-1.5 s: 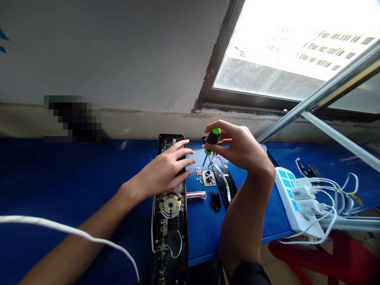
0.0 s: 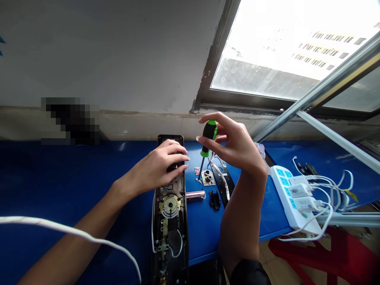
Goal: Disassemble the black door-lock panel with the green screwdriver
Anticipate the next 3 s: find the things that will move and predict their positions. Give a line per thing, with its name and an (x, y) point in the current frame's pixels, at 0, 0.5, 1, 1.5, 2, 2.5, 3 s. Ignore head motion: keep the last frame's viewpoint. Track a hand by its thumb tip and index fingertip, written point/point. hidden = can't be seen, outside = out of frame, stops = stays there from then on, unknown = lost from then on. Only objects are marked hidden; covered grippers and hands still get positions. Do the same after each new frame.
green and black screwdriver: (208, 141) (220, 125) (221, 123) (216, 124) (206, 115) (205, 106) (206, 101)
left hand: (187, 166)/(191, 163) (180, 169)/(184, 167) (177, 167)/(182, 161) (179, 171)/(183, 163) (176, 162)/(183, 153) (179, 156)/(182, 139) (176, 150)/(178, 137)
right hand: (201, 140)/(199, 127) (215, 115)/(228, 99) (215, 114)/(230, 99) (212, 119)/(223, 97) (199, 128)/(223, 69) (197, 119)/(223, 62) (199, 116)/(221, 62)

